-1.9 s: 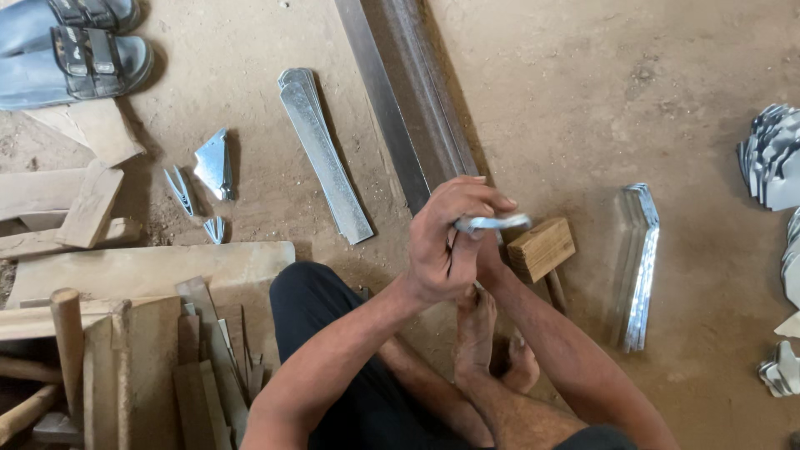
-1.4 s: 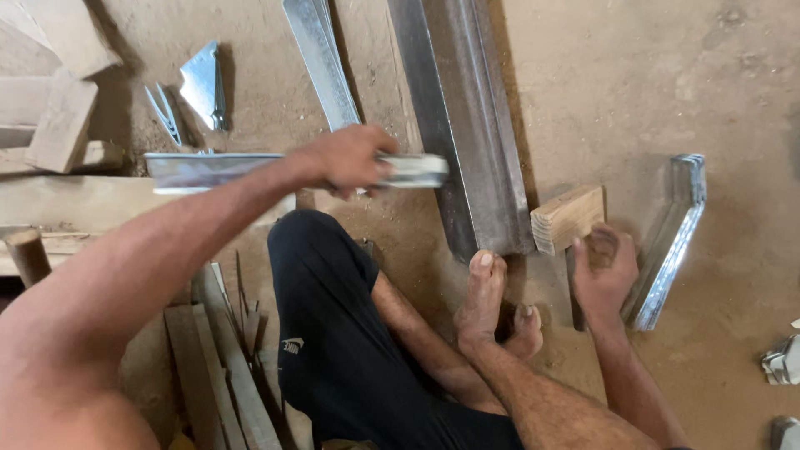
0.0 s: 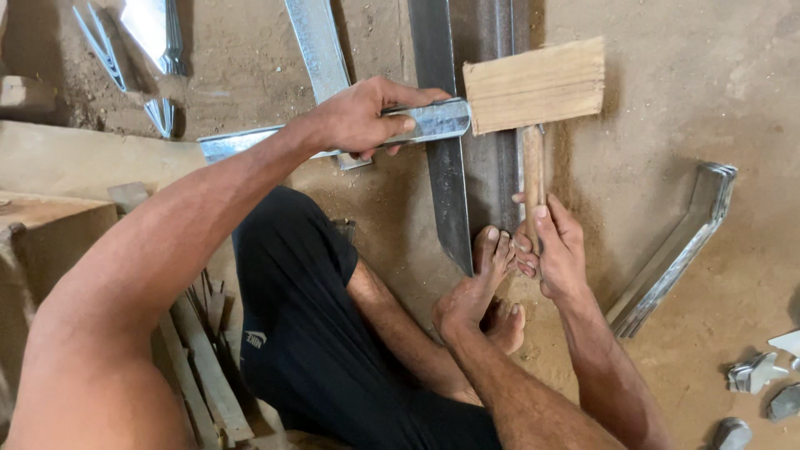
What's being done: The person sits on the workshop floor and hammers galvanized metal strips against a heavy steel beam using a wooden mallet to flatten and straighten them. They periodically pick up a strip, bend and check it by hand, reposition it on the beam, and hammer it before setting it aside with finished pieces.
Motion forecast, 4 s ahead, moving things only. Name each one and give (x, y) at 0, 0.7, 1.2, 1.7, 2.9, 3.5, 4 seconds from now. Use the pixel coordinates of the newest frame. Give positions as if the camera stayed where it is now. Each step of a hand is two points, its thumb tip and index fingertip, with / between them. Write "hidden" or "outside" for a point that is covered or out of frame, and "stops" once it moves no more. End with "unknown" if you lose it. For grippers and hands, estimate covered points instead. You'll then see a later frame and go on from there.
wooden mallet: (534, 94) (668, 205) outside (789, 368) (642, 99) (754, 93) (630, 137)
galvanized strip with folded edges: (338, 134) (338, 135) (340, 134) (339, 134) (342, 135) (343, 136) (361, 217)
left hand: (408, 126)/(444, 98) (411, 126)/(448, 96) (412, 123)/(448, 95) (414, 126)/(451, 98) (414, 126)/(451, 98) (413, 127)/(450, 97) (446, 231)/(484, 209)
right hand: (545, 205)/(523, 198) (632, 265)/(619, 236) (662, 283)/(644, 257) (649, 293)/(624, 273) (592, 212)/(562, 234) (606, 218)/(571, 230) (547, 236)/(537, 227)

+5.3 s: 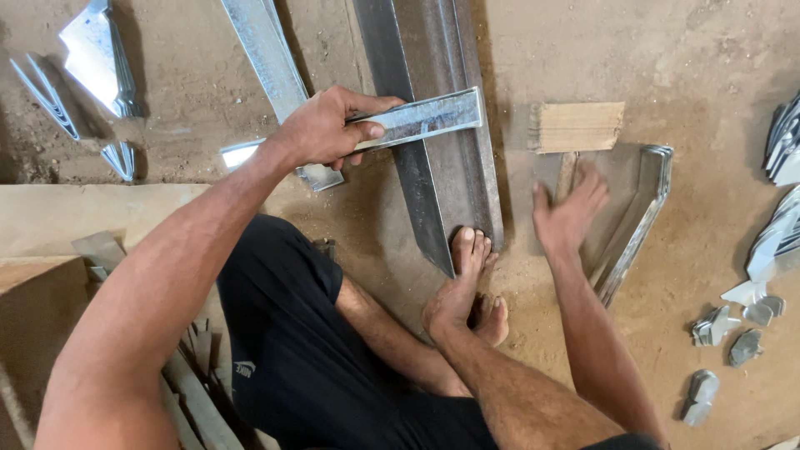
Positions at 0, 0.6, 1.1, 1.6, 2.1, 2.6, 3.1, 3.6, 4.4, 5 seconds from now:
wooden mallet: (576, 131) (513, 114) (534, 150) outside (556, 32) (659, 74) (530, 101) stops
galvanized strip with folded edges: (355, 132) (346, 135) (344, 131) (363, 120) (365, 123) (332, 138) (332, 127) (589, 245) (623, 236) hidden
left hand: (382, 132)/(404, 104) (383, 130)/(404, 98) (382, 123)/(402, 96) (384, 116)/(402, 88) (386, 121)/(405, 95) (328, 142)/(344, 122) (328, 131)/(345, 111) (481, 208)/(495, 187) (345, 97)/(348, 89) (306, 51)/(228, 24)
right hand: (540, 166)/(585, 146) (525, 236)/(531, 240) (507, 224)/(519, 210) (592, 169)/(576, 176) (555, 161)/(540, 191) (568, 206)/(542, 225) (530, 200)/(555, 179) (632, 208)/(636, 208) (611, 186)/(658, 178) (495, 211)/(507, 195)

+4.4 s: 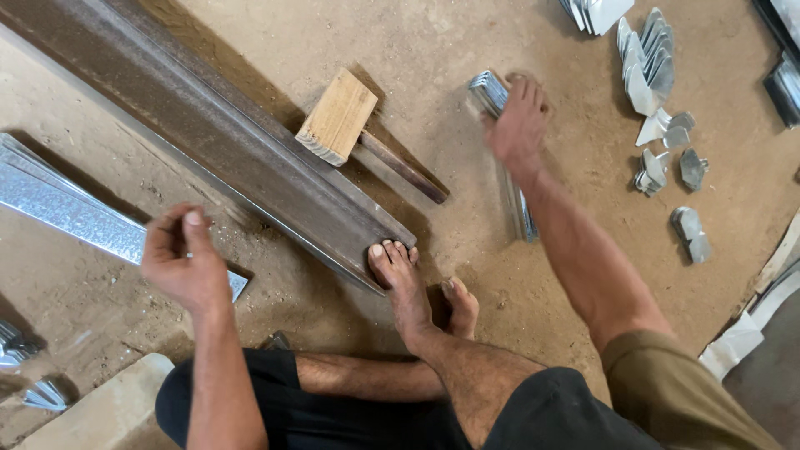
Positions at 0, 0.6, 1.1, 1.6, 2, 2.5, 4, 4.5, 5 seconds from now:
flat galvanized metal strips: hidden (123, 215) (130, 218) (128, 216) (171, 223) (265, 229) (296, 252) (288, 259) (282, 263)
left hand: (190, 218)/(187, 210) (151, 198)/(69, 224) (144, 207)/(101, 223) (137, 214)/(85, 222) (147, 219)/(99, 164) (271, 238)/(223, 167) (278, 231)/(290, 211) (274, 234)/(286, 219) (259, 243)/(276, 213)
right hand: (470, 125)/(498, 94) (385, 213)/(384, 195) (405, 209)/(405, 194) (400, 209)/(398, 194) (350, 257)/(334, 233) (323, 305)/(307, 259) (331, 302)/(321, 256) (326, 310)/(314, 262) (325, 311)/(314, 263)

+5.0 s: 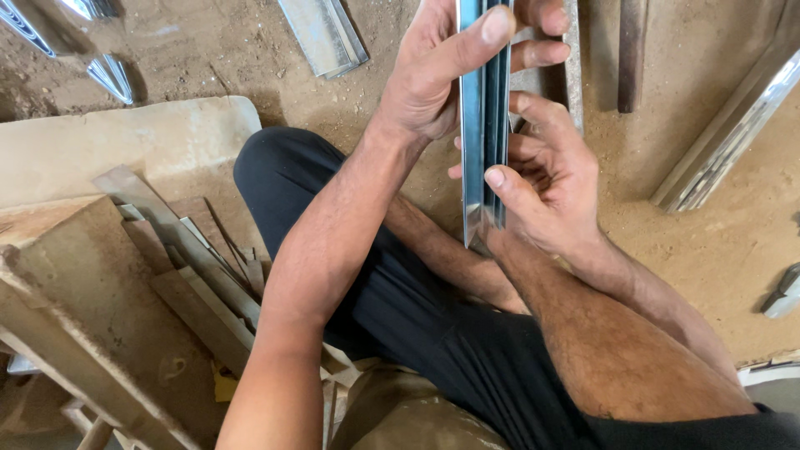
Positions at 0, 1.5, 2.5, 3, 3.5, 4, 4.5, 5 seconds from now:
flat galvanized metal strips: (485, 72) (483, 31) (447, 11) (479, 27) (487, 33) (486, 41) (484, 43) (483, 26)
left hand: (490, 22)/outside (497, 7)/outside outside (517, 23)/outside (523, 31)/outside (512, 40)/outside (515, 34)/outside (512, 27)/outside
right hand: (494, 166)/(510, 97) (484, 141)/(487, 79) (461, 164)/(459, 75) (491, 185)/(493, 96) (486, 183)/(491, 98) (489, 186)/(487, 105) (498, 176)/(481, 105) (503, 159)/(511, 122)

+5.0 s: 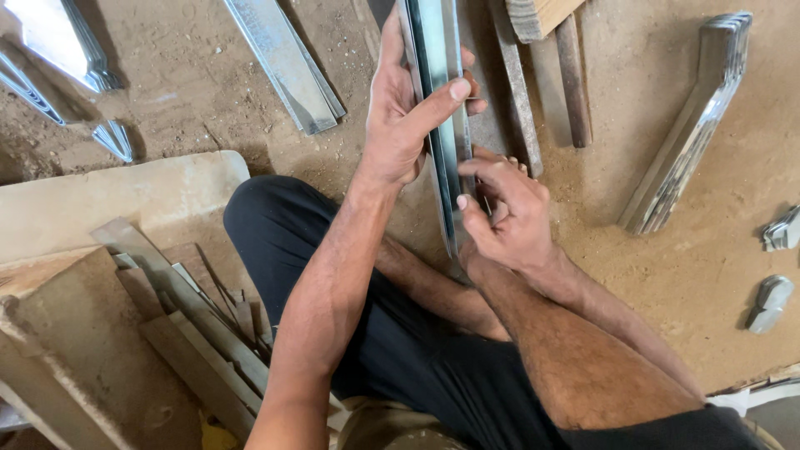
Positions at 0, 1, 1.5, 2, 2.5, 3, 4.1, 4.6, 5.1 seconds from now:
wooden mallet: (551, 21) (551, 21) (551, 21) (551, 21) (551, 21) (551, 21) (551, 21) (648, 5) (690, 69)
flat galvanized metal strips: (440, 87) (395, 74) (413, 57) (596, 161) outside (376, 5) outside (396, 17) (413, 42)
left hand: (462, 89)/outside (419, 65)/outside (466, 80)/outside (605, 219)/(700, 180) (465, 34)/outside (365, 15)/outside (417, 118)/(381, 60) (427, 115)/(402, 60) (434, 111)/(405, 56)
right hand: (470, 197)/(474, 164) (454, 209)/(455, 182) (456, 204)/(460, 159) (481, 136)/(481, 122) (471, 147)/(465, 133) (488, 111)/(494, 86) (515, 89)/(526, 79) (598, 155)/(595, 163) (747, 290)/(732, 270)

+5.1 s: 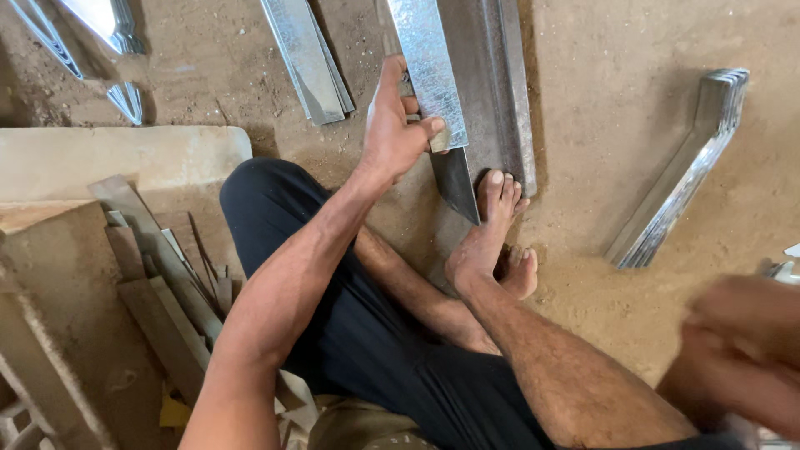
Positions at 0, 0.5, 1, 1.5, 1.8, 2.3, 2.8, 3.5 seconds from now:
wooden mallet: (674, 105) (710, 171) (749, 245) (621, 106) (617, 94) (644, 113) outside outside
flat galvanized metal strips: (428, 53) (429, 57) (432, 58) (442, 83) (438, 94) (439, 80) (437, 68) (438, 68)
left hand: (439, 121)/(418, 64) (442, 121)/(418, 60) (440, 116)/(416, 59) (455, 163)/(432, 114) (454, 169)/(428, 121) (438, 71)/(406, 31) outside outside
right hand: (715, 328)/(702, 307) (739, 336)/(710, 303) (601, 257)/(596, 237) (630, 193)/(654, 203) (640, 186)/(664, 210) (606, 184)/(601, 194) (554, 45)/(520, 86) (653, 40)/(635, 71)

